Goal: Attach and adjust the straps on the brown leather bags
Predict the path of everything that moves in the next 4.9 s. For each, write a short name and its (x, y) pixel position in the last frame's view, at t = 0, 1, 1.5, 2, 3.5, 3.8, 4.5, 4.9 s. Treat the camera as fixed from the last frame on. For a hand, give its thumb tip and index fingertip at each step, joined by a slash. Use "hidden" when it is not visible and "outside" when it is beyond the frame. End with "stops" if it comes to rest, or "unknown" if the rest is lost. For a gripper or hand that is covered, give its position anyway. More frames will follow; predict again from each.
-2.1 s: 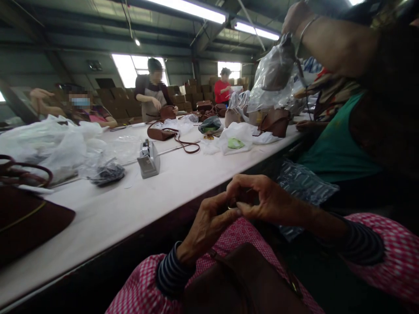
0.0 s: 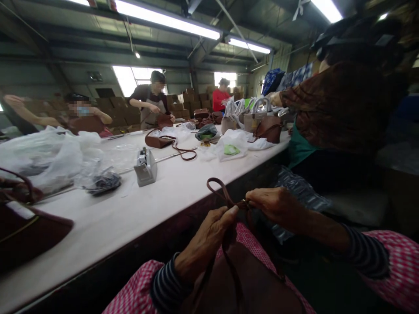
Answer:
small brown leather bag with strap: (245, 281) (242, 283) (225, 287) (224, 289) (195, 265) (196, 260) (212, 248) (208, 246)
right hand: (250, 200)/(250, 207) (254, 199)/(249, 203) (277, 190)/(275, 193) (276, 221)/(271, 217) (257, 226)/(259, 227) (252, 211)/(259, 213) (252, 208)/(250, 221) (225, 245)/(223, 240)

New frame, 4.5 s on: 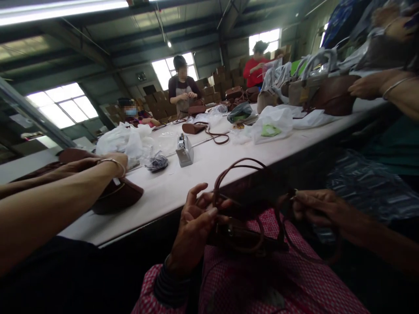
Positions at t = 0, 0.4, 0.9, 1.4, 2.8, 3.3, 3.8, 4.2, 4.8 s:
small brown leather bag with strap: (245, 225) (242, 223) (242, 217) (244, 221) (237, 226) (230, 232) (234, 226) (233, 231) (224, 234)
left hand: (216, 206)/(204, 186) (220, 199)/(226, 183) (216, 203)/(207, 183) (233, 196)/(241, 197) (215, 205)/(210, 201) (208, 211)/(203, 196) (212, 212)/(207, 204) (217, 207)/(216, 209) (222, 198)/(215, 185)
right hand: (294, 194)/(291, 207) (259, 225)/(257, 221) (274, 218)/(278, 212) (273, 220)/(276, 215) (326, 190)/(332, 195) (319, 178)/(327, 189) (339, 175)/(341, 181) (313, 156)/(314, 159) (223, 201)/(229, 202)

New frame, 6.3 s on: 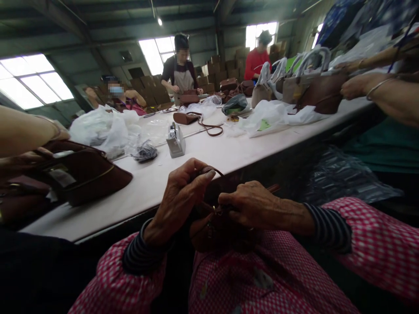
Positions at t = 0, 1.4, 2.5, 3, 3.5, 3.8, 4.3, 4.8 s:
small brown leather bag with strap: (223, 229) (220, 215) (230, 215) (230, 217) (223, 216) stops
left hand: (216, 169)/(211, 176) (204, 198)/(194, 211) (204, 212)/(204, 213) (206, 182)/(212, 189) (208, 176)/(212, 186) (207, 177)/(202, 173) (174, 165)/(166, 157) (198, 217)/(197, 218)
right hand: (228, 213)/(222, 206) (329, 157)/(337, 162) (285, 217)/(282, 216) (267, 188)/(262, 181) (226, 197)/(220, 188) (233, 195)/(234, 196) (237, 196)/(240, 199) (235, 196)/(241, 196)

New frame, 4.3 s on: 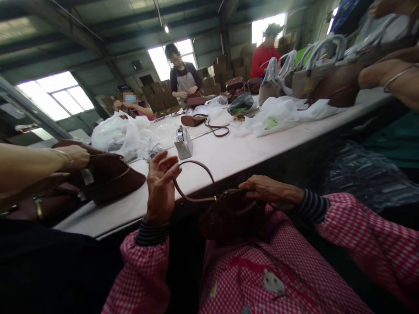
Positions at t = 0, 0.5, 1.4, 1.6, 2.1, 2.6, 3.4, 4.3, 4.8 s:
small brown leather bag with strap: (232, 216) (233, 217) (224, 221) (226, 220) (227, 220) (223, 221) (226, 218) (223, 225) (219, 226)
left hand: (180, 169)/(173, 161) (205, 218)/(204, 219) (205, 209)/(203, 205) (206, 209)/(205, 205) (205, 211)/(199, 196) (194, 213)/(195, 205) (201, 210)/(196, 196) (187, 205)/(196, 204) (188, 219)/(189, 215)
right hand: (244, 198)/(247, 200) (242, 197)/(248, 198) (246, 194)/(245, 192) (246, 186)/(244, 185) (254, 172)/(255, 173) (246, 174)/(245, 175) (246, 164)/(250, 166) (251, 165)/(251, 167) (250, 186)/(247, 185)

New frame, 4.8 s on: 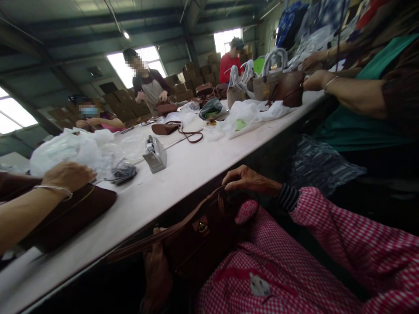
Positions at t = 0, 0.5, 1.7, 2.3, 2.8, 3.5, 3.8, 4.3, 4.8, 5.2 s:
small brown leather bag with strap: (200, 240) (201, 241) (196, 245) (191, 248) (196, 241) (201, 232) (199, 233) (200, 232) (193, 243) (193, 243)
left hand: (166, 239)/(168, 234) (164, 232)/(170, 229) (146, 223)/(164, 223) (147, 228)/(156, 237) (156, 217)/(165, 229) (180, 236)/(175, 216) (172, 233)/(179, 219) (178, 230)/(183, 220) (164, 234)/(166, 225) (156, 234)/(157, 225)
right hand: (226, 191)/(224, 189) (229, 190)/(226, 188) (229, 195)/(227, 192) (251, 154)/(258, 157) (238, 198)/(232, 186) (217, 189)/(212, 188) (213, 183)/(208, 183) (201, 181)/(198, 181) (222, 204)/(215, 199) (223, 194)/(217, 192)

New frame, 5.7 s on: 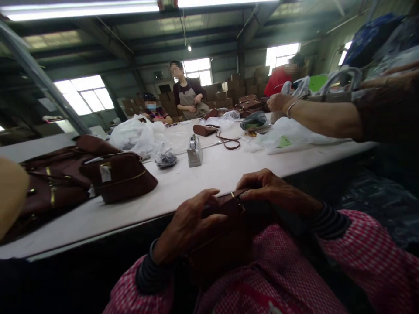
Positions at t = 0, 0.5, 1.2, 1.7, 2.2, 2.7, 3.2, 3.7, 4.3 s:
small brown leather bag with strap: (217, 242) (210, 230) (214, 217) (213, 214) (220, 216) (221, 219) (233, 224) (220, 224) (222, 223)
left hand: (224, 216)/(221, 194) (231, 181)/(228, 190) (228, 176)/(226, 184) (224, 181)/(221, 192) (197, 216)/(198, 217) (227, 196)/(227, 195) (242, 178)/(241, 185) (218, 172)/(218, 178) (224, 169)/(221, 176)
right hand: (241, 197)/(236, 197) (228, 182)/(227, 184) (225, 181)/(224, 182) (237, 183)/(223, 183) unknown

